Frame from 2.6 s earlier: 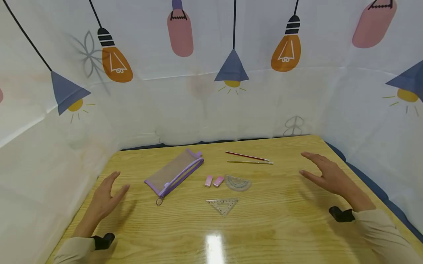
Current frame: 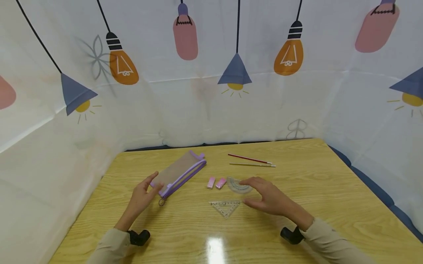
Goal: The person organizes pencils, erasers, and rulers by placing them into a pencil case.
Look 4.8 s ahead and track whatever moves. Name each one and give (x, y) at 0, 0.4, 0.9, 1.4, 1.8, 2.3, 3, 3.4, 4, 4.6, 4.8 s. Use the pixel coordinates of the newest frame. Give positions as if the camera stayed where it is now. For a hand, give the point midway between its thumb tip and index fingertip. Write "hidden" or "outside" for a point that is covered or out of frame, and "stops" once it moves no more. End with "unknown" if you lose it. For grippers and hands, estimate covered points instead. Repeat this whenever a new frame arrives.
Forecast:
clear triangle ruler: (225, 208) (225, 208) (225, 208) (223, 207) (223, 208) (222, 208) (222, 208) (221, 208) (222, 208) (219, 204) (218, 201)
left hand: (158, 180) (162, 181) (165, 182) (166, 185) (168, 188) (166, 188) (167, 187) (168, 186) (164, 185) stops
right hand: (242, 195) (236, 201) (231, 207) (228, 211) (227, 214) (226, 213) (225, 214) (225, 214) (225, 213) (220, 209) (218, 206)

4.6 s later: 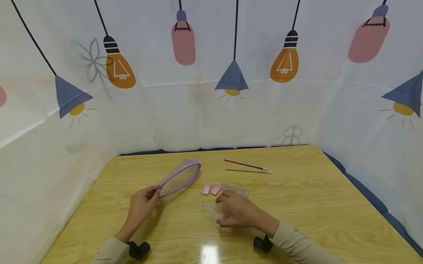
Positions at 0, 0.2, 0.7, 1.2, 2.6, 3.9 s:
clear triangle ruler: (215, 210) (214, 207) (210, 203) (203, 198) (187, 189) (183, 188)
right hand: (216, 215) (214, 212) (210, 207) (204, 203) (190, 193) (183, 193)

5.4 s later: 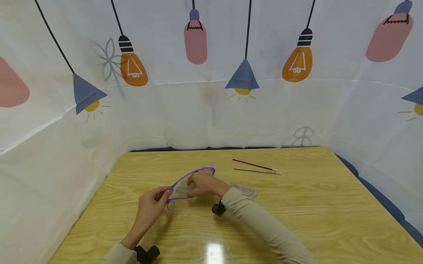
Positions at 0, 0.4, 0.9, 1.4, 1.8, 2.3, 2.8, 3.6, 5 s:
clear triangle ruler: (185, 190) (184, 189) (185, 186) (187, 183) stops
right hand: (187, 192) (186, 189) (189, 184) (194, 184) (201, 182) (212, 179) (225, 180) (238, 183) (242, 196)

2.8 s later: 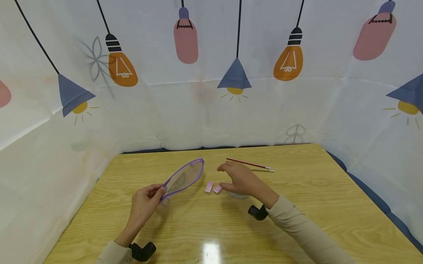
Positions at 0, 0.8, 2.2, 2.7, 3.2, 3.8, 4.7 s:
clear semicircular protractor: (238, 195) (238, 195) (233, 190) stops
right hand: (219, 179) (232, 182) (236, 194) (236, 196) (236, 196) (237, 196) (233, 191)

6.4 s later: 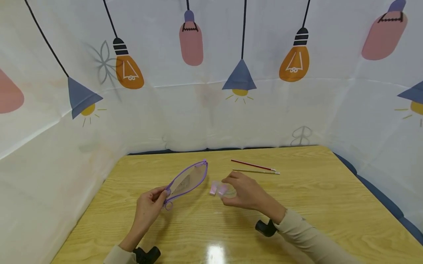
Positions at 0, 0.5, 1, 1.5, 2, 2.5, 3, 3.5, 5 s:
clear semicircular protractor: (226, 190) (213, 191) (207, 191) (204, 189) (201, 188) (197, 187) (192, 184) (191, 184) (183, 190)
right hand: (223, 193) (210, 195) (204, 195) (202, 193) (199, 192) (196, 190) (192, 188) (191, 188) (186, 195)

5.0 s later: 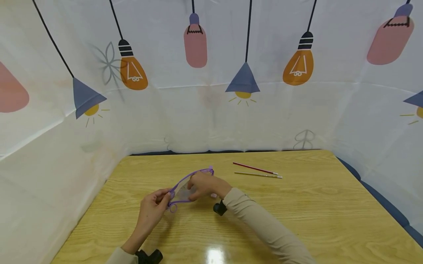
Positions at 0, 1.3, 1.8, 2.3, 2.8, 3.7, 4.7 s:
clear semicircular protractor: (185, 192) (186, 192) (188, 189) (190, 185) stops
right hand: (187, 197) (188, 191) (191, 188) (197, 181) (207, 174) (225, 177) (228, 194)

